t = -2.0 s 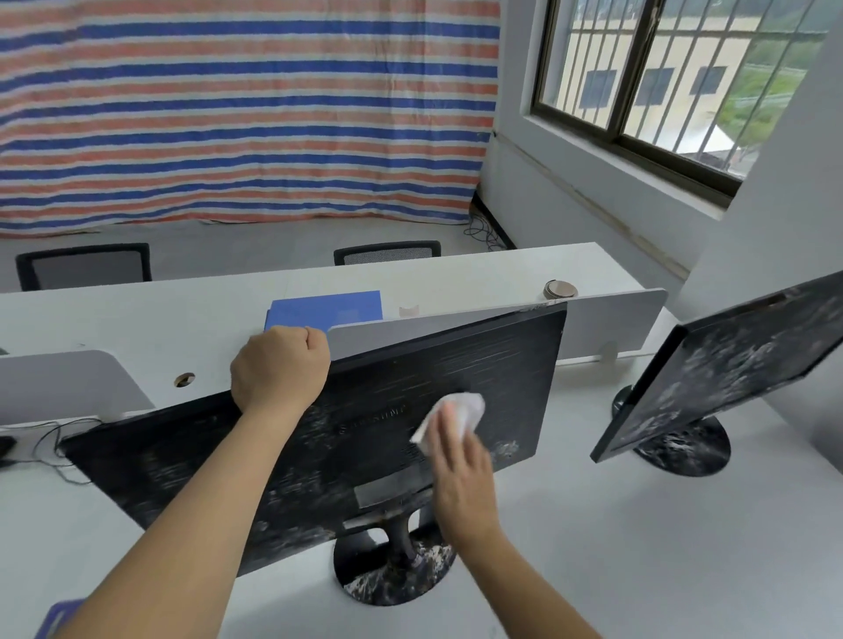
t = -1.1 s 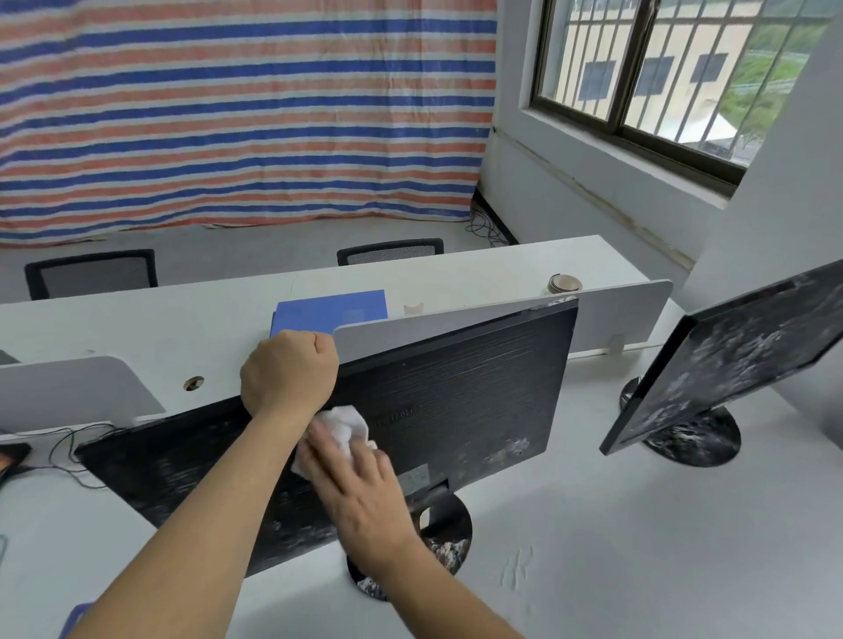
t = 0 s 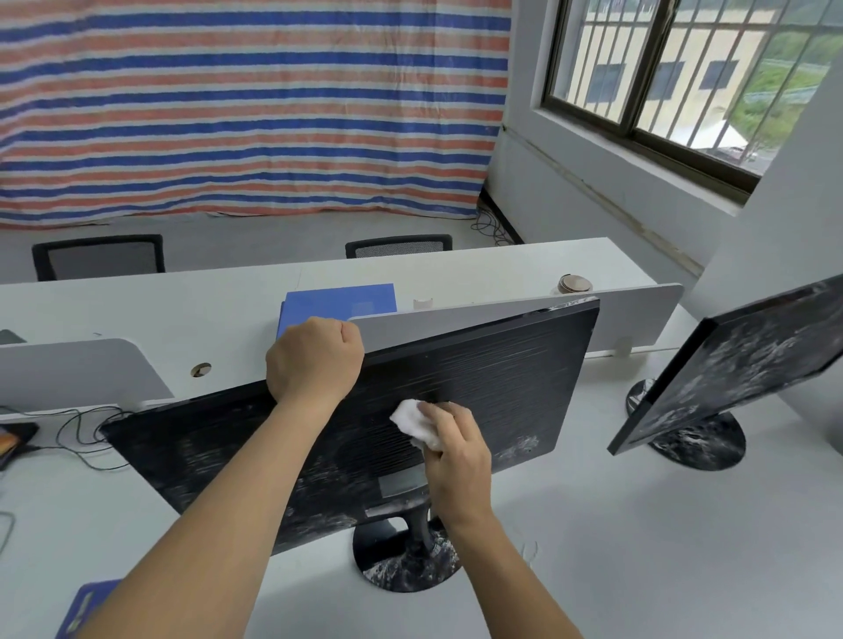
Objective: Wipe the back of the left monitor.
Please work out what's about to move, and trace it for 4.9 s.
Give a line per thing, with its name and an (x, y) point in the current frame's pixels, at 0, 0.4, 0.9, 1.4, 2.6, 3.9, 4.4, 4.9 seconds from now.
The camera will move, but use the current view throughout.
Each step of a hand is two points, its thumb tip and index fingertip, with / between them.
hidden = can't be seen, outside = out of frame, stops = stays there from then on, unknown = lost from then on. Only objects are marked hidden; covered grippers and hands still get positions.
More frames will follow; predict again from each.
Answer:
white wiping cloth: (416, 423) (422, 424) (447, 425) (413, 428) (382, 433) (576, 432) (528, 434) (445, 487)
right hand: (425, 445)/(423, 406) (429, 429)/(424, 408) (439, 412)/(442, 441) (401, 410)/(410, 438) (374, 417)/(399, 448) (566, 457)/(581, 419) (504, 473)/(522, 425) (434, 510)/(426, 489)

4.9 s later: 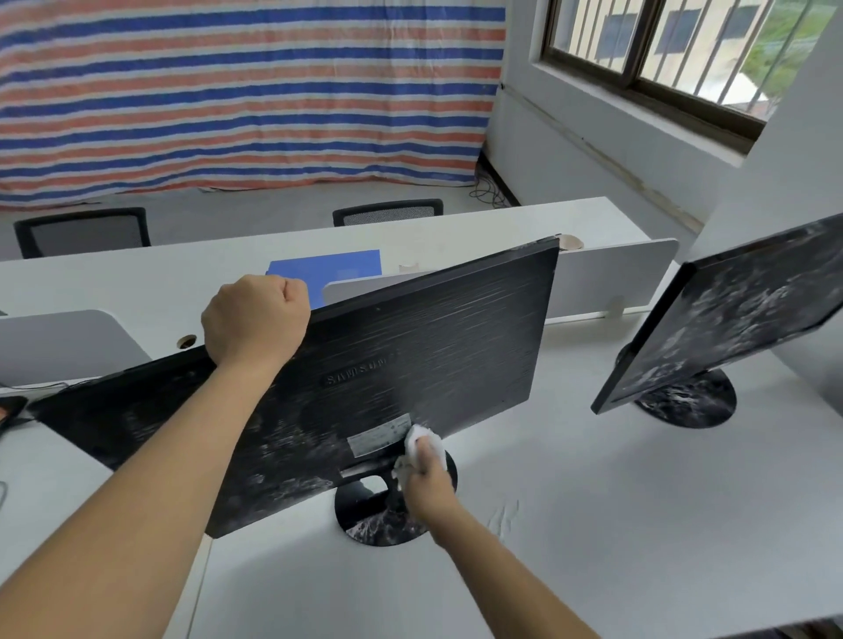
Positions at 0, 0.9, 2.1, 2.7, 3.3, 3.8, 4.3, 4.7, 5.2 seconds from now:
white wiping cloth: (421, 448) (455, 380) (420, 451) (419, 449) (385, 467) (368, 473) (348, 487) stops
left hand: (277, 284)/(275, 323) (282, 281)/(281, 322) (297, 478)/(294, 465) (231, 508)/(189, 496) (232, 509)/(198, 492) (235, 517)/(197, 494) (229, 509)/(197, 494) (219, 511)/(197, 503) (205, 516)/(194, 505)
right hand: (410, 470)/(402, 450) (453, 374)/(436, 382) (417, 454)/(407, 454) (418, 458)/(432, 435) (365, 468)/(371, 478) (349, 489)/(350, 483) (351, 493)/(340, 493) (344, 485)/(350, 469) (358, 475)/(351, 481)

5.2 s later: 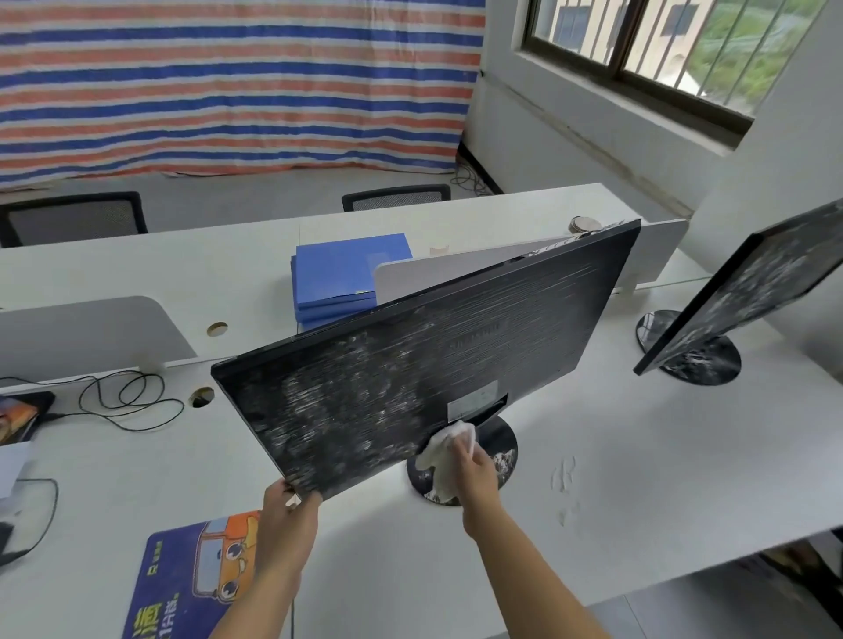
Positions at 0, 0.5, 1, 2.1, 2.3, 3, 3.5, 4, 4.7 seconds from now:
white wiping cloth: (444, 452) (452, 441) (433, 445) (474, 429) (431, 457) (437, 433) (418, 445) (427, 448) (333, 487)
left hand: (318, 485)/(301, 477) (316, 482)/(302, 476) (323, 481)/(298, 471) (327, 474)/(297, 459) (328, 470)/(296, 457) (327, 466)/(295, 458) (325, 474)/(300, 464) (302, 484)/(295, 465) (233, 377)/(244, 434)
right hand: (454, 438)/(445, 444) (445, 439)/(445, 461) (434, 455)/(436, 437) (470, 420)/(466, 433) (435, 438)/(427, 435) (445, 434)/(431, 418) (416, 448)/(408, 457) (428, 457)/(416, 459) (338, 488)/(326, 491)

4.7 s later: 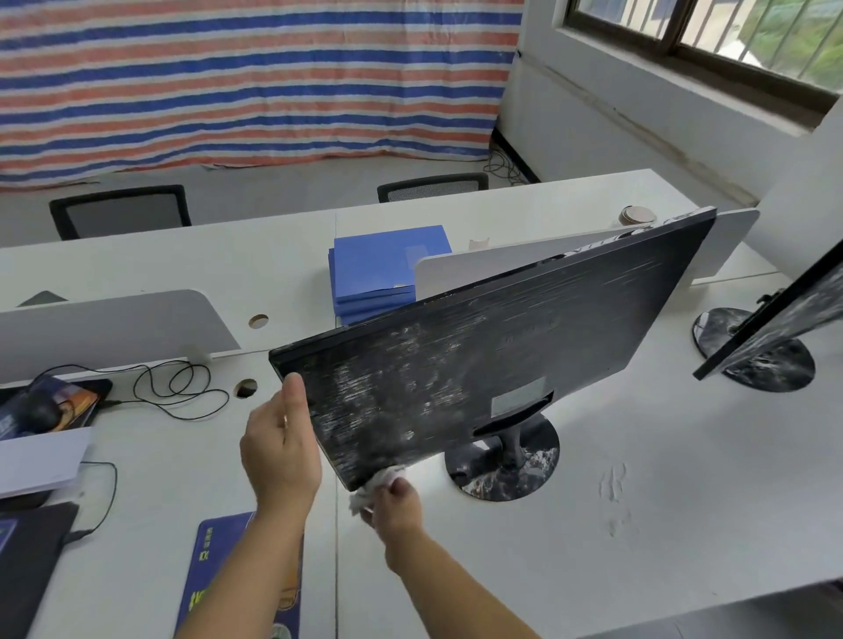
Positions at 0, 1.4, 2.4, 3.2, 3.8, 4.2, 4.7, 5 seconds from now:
white wiping cloth: (377, 486) (347, 483) (472, 399) (495, 384) (535, 351) (369, 401) (531, 278) (440, 290)
black Samsung monitor with round base: (490, 349) (500, 347) (505, 351) (501, 353) (503, 352) (492, 341) (479, 329) (497, 324)
left hand: (288, 380)/(298, 437) (296, 382)/(284, 447) (306, 388)/(295, 453) (315, 389)/(291, 455) (312, 394)/(292, 460) (304, 386)/(295, 453) (331, 365)/(328, 332) (339, 350)/(341, 320)
right hand: (381, 487)/(370, 490) (346, 492)/(378, 457) (490, 414)/(500, 377) (474, 410)/(513, 358) (509, 382)/(535, 334) (370, 422)/(372, 403) (531, 297)/(547, 254) (419, 309)/(432, 303)

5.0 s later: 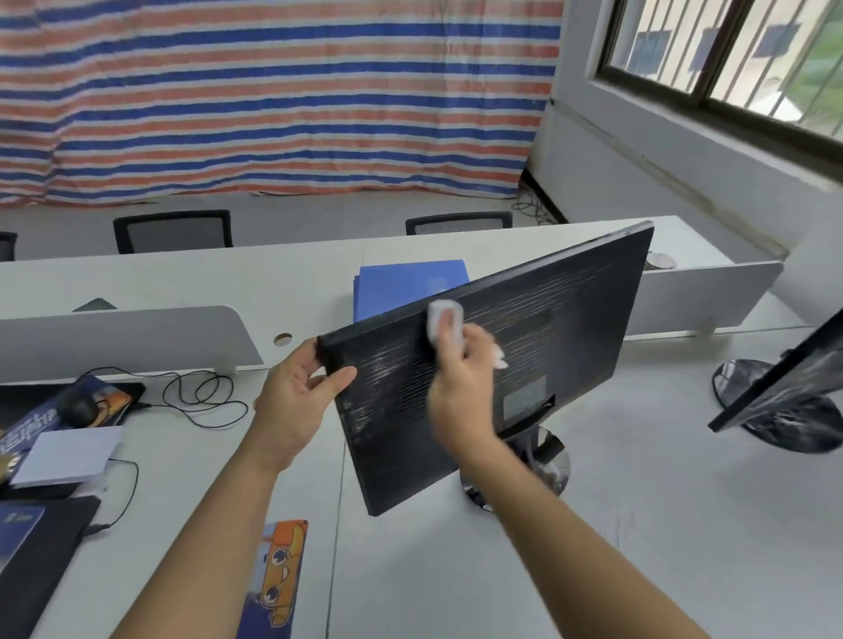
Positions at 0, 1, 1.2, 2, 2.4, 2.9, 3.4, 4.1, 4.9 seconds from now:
white wiping cloth: (447, 323) (498, 300) (370, 343) (345, 415) (386, 453) (338, 429) (417, 383) (374, 389) (580, 485)
black Samsung monitor with round base: (498, 358) (501, 373) (499, 374) (500, 376) (500, 374) (501, 369) (498, 368) (500, 370) (524, 357)
left hand: (350, 372)/(353, 345) (277, 388)/(322, 358) (260, 387)/(316, 364) (246, 359)/(317, 366) (248, 348)/(316, 361) (286, 349)/(317, 361) (252, 344)/(318, 356) (248, 345)/(318, 359) (538, 320)/(515, 276)
right hand: (425, 339)/(439, 334) (508, 325)/(495, 283) (385, 376)/(361, 337) (343, 433)/(345, 420) (384, 481)/(359, 476) (348, 441)/(342, 428) (419, 394)/(417, 379) (375, 403)/(367, 395) (599, 470)/(585, 474)

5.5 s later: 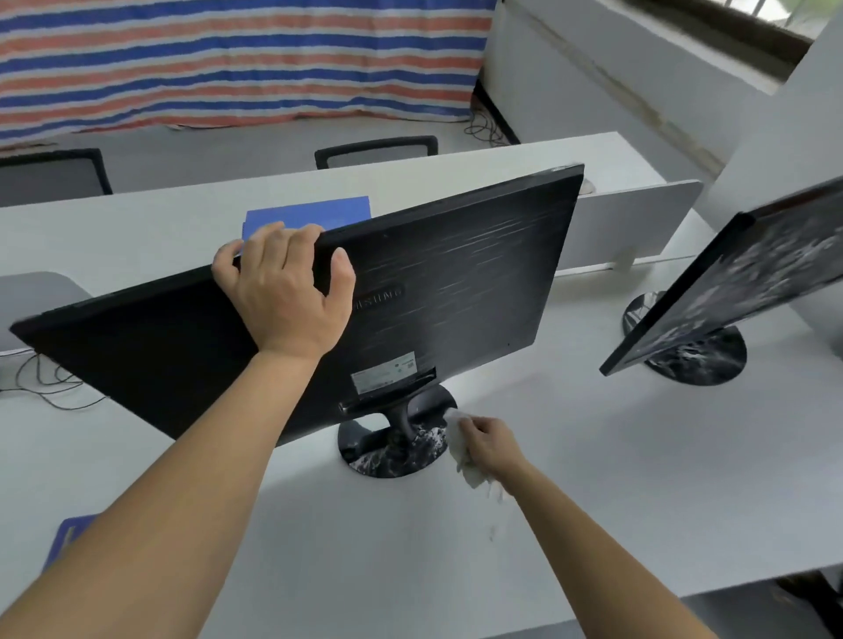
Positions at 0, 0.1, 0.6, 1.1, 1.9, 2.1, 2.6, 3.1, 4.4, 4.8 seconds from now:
white wiping cloth: (461, 444) (453, 417) (426, 442) (442, 409) (402, 498) (445, 427) (394, 441) (361, 439) (293, 469) (416, 450)
left hand: (330, 243)/(311, 235) (327, 244)/(309, 233) (316, 247)/(309, 236) (318, 249)/(310, 237) (317, 250)/(308, 236) (321, 251)/(311, 235) (334, 271)/(308, 222) (292, 453)/(302, 451) (238, 470)/(257, 456) (251, 469)/(266, 457)
right hand: (460, 422)/(453, 442) (458, 410)/(445, 413) (439, 457)/(417, 453) (454, 438)/(433, 412) (426, 500)/(393, 487) (449, 464)/(446, 414) (415, 487)/(390, 440) (387, 471)/(358, 435) (310, 471)/(298, 463) (412, 495)/(425, 438)

